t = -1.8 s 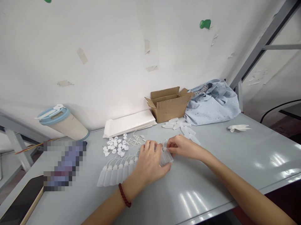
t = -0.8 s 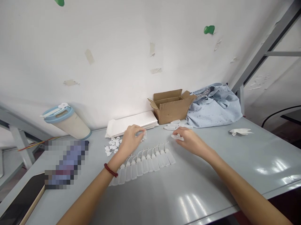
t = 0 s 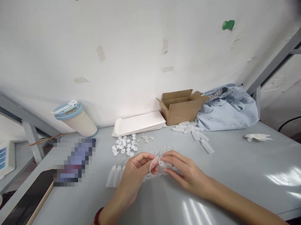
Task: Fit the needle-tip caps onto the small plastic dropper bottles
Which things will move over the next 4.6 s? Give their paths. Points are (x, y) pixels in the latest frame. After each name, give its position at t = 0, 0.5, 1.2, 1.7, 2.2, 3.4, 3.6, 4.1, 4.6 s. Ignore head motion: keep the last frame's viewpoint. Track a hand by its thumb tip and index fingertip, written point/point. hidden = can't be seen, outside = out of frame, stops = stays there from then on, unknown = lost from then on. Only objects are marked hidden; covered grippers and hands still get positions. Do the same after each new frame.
translucent dropper bottle: (166, 164) (165, 165) (166, 165) (166, 171) (144, 216) (134, 214) stops
translucent dropper bottle: hidden hidden hidden hidden hidden hidden (185, 129) (179, 131) (166, 151)
white tethered needle cap: (153, 163) (154, 167) (154, 168) (162, 158) (147, 181) (138, 185) stops
white tethered needle cap: hidden hidden hidden hidden hidden hidden (141, 153) (140, 155) (148, 161)
left hand: (158, 158)/(156, 161) (159, 161)/(158, 162) (162, 166)/(162, 167) (168, 178)/(167, 161) (142, 217)/(145, 197) (139, 155)/(144, 158) (140, 153)/(144, 156) (141, 151)/(140, 153) (150, 158)/(150, 159)
right hand: (167, 169)/(158, 162) (167, 170)/(160, 161) (168, 174)/(159, 163) (167, 160)/(161, 159) (163, 168)/(162, 173) (192, 130)/(188, 131) (188, 132)/(181, 130) (186, 135)/(177, 131) (171, 153)/(165, 148)

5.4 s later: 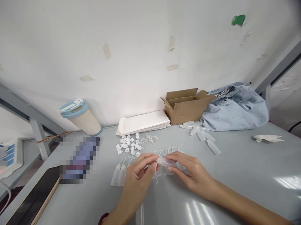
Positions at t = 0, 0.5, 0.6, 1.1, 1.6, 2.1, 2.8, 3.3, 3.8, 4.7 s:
translucent dropper bottle: (167, 162) (168, 168) (169, 170) (168, 167) (175, 173) (171, 189) (148, 214) (148, 216) stops
translucent dropper bottle: hidden hidden hidden hidden hidden hidden hidden hidden (201, 134) (190, 134)
white tethered needle cap: (157, 163) (154, 169) (155, 171) (160, 166) (166, 160) (164, 171) (150, 185) stops
white tethered needle cap: hidden hidden hidden hidden hidden hidden hidden hidden (151, 139) (146, 153)
left hand: (157, 163)/(161, 159) (162, 165)/(165, 168) (164, 167)/(166, 171) (163, 169)/(165, 178) (169, 178)/(171, 165) (167, 190)/(171, 177) (139, 219)/(148, 200) (146, 179)/(150, 171) (151, 140)/(154, 144) (148, 149)/(147, 150)
right hand: (171, 168)/(164, 161) (170, 173)/(161, 164) (169, 174)/(160, 166) (168, 170)/(163, 164) (170, 159)/(166, 157) (167, 174)/(165, 175) (171, 166)/(173, 179) (176, 153)/(178, 165) (203, 130)/(197, 130) (194, 136)/(187, 134)

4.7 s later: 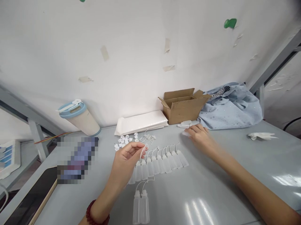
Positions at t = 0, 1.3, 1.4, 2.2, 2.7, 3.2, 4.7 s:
translucent dropper bottle: (187, 133) (168, 162) (168, 162) (164, 164) (168, 164) (167, 170) (152, 204)
white tethered needle cap: (143, 151) (153, 162) (154, 162) (154, 165) (160, 158) (159, 161) hidden
left hand: (146, 147)/(145, 148) (161, 160)/(161, 159) (161, 161)/(162, 160) (160, 163)/(159, 174) (163, 169)/(168, 161) (166, 175)/(168, 161) (149, 178)/(154, 171)
right hand: (191, 135)/(184, 133) (170, 167)/(163, 158) (170, 167)/(163, 159) (167, 167)/(159, 161) (166, 161)/(160, 157) (164, 166)/(157, 163) (168, 213)/(157, 200)

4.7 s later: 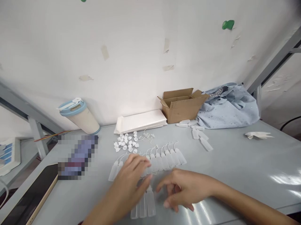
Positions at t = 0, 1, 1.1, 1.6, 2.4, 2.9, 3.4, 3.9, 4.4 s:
translucent dropper bottle: hidden (182, 125) (182, 126) (181, 128) (165, 155) (165, 162) (164, 165) (166, 162) (167, 165)
white tethered needle cap: hidden hidden hidden hidden (152, 157) (156, 159) (151, 164) (158, 159) hidden
right hand: (165, 208)/(156, 196) (186, 130)/(179, 126) (185, 130)/(179, 126) (184, 131)/(178, 128) (169, 159)/(163, 151) (168, 166)/(160, 159) (167, 168)/(158, 161) (166, 167)/(159, 157) (165, 166)/(165, 158)

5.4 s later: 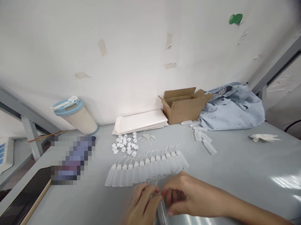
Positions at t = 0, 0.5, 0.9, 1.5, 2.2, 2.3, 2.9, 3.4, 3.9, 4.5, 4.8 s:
translucent dropper bottle: (162, 211) (159, 207) stops
translucent dropper bottle: hidden hidden hidden (199, 136) (199, 136) (198, 135) (194, 133) (173, 147) (168, 157) (168, 161) (167, 167)
white tethered needle cap: hidden hidden hidden hidden hidden (147, 135) (144, 147) (156, 155) (158, 162) (158, 163) (156, 167)
left hand: (162, 208)/(162, 197) (162, 212)/(158, 193) (163, 220)/(157, 195) (143, 173)/(145, 166) (148, 143)/(150, 148) (147, 142)/(148, 147) (140, 153)/(141, 157) (150, 165)/(148, 172) (155, 167)/(152, 176) (156, 164)/(158, 168) (160, 170)/(159, 168)
right hand: (170, 218)/(168, 213) (168, 217)/(160, 206) (167, 219)/(158, 205) (171, 173)/(167, 167) (199, 130)/(194, 130) (203, 132)/(198, 132) (194, 136)/(194, 133) (177, 151)/(170, 143) (174, 162)/(166, 154) (174, 165)/(166, 158) (173, 171)/(165, 164)

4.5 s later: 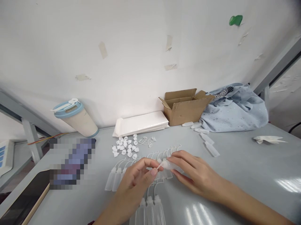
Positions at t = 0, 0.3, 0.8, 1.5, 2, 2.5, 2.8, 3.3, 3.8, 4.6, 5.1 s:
translucent dropper bottle: (169, 165) (169, 171) (170, 177) (170, 179) (173, 201) (171, 221) (171, 218) (170, 218) (168, 214) stops
translucent dropper bottle: hidden hidden hidden hidden (207, 139) (207, 139) (207, 139) (207, 139) (204, 141) (200, 145) (166, 172)
white tethered needle cap: (159, 166) (158, 171) (155, 172) (159, 183) (163, 182) (167, 181) (166, 181) (166, 180) (165, 184) (165, 184) hidden
left hand: (158, 168)/(159, 172) (161, 174)/(161, 172) (163, 173)/(163, 174) (165, 185)/(168, 173) (176, 205)/(175, 189) (172, 210)/(166, 207) outside/(166, 207) outside/(166, 206) (140, 156)/(145, 152) (141, 155)/(145, 143) (158, 181)/(165, 158)
right hand: (176, 169)/(168, 161) (175, 176)/(166, 168) (173, 180)/(165, 173) (169, 178)/(160, 172) (176, 195)/(180, 207) (180, 216)/(182, 219) (179, 216)/(180, 218) (177, 218)/(182, 223) (194, 146)/(199, 153) (198, 145)/(204, 149) (168, 177)/(167, 177)

